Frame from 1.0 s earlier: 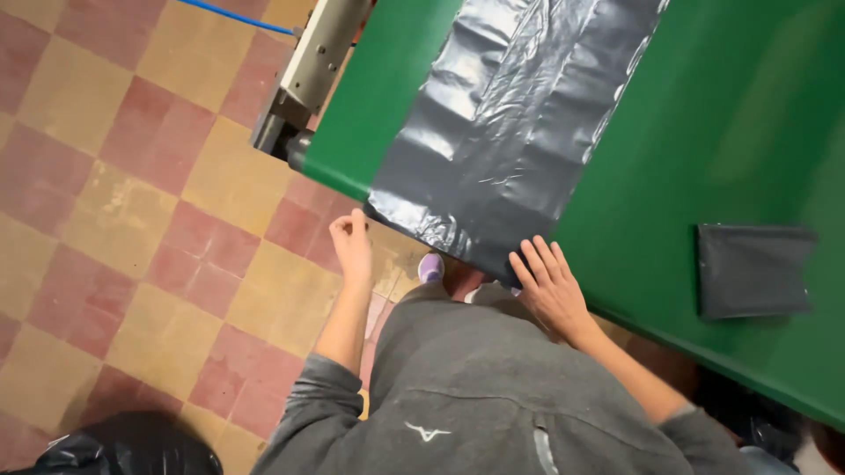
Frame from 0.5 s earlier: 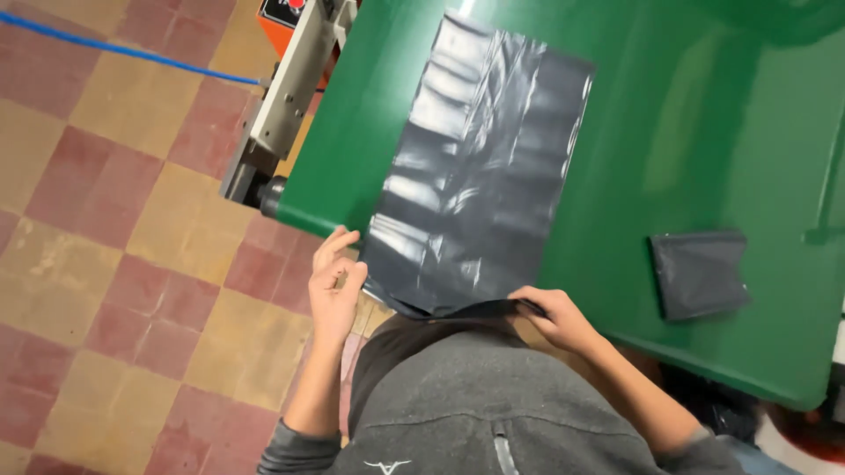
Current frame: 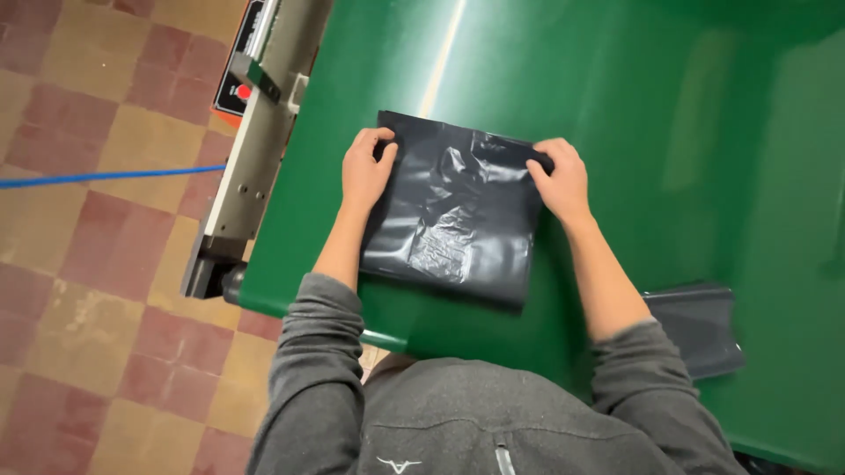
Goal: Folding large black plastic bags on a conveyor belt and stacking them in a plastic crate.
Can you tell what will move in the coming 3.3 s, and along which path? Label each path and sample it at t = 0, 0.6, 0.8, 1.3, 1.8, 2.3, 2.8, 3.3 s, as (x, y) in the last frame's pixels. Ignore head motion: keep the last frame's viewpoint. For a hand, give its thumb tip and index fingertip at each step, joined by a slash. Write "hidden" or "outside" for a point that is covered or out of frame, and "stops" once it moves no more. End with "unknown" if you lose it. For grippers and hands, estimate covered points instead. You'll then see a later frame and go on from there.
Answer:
black plastic bag: (453, 211) (459, 190) (461, 210) (473, 205) (511, 238) (530, 252) (737, 216) (708, 218)
left hand: (393, 145)/(390, 137) (426, 168)/(435, 164) (358, 142)/(418, 165) (412, 242)/(412, 224) (489, 192)/(479, 229) (518, 232)/(514, 219) (720, 183)/(704, 175) (698, 194)/(686, 164)
right hand: (530, 163)/(537, 152) (522, 161)/(526, 144) (531, 220)/(529, 210) (510, 257)/(501, 233) (499, 287)/(494, 272) (533, 282)/(530, 274) (749, 238)/(810, 230) (723, 232)/(798, 217)

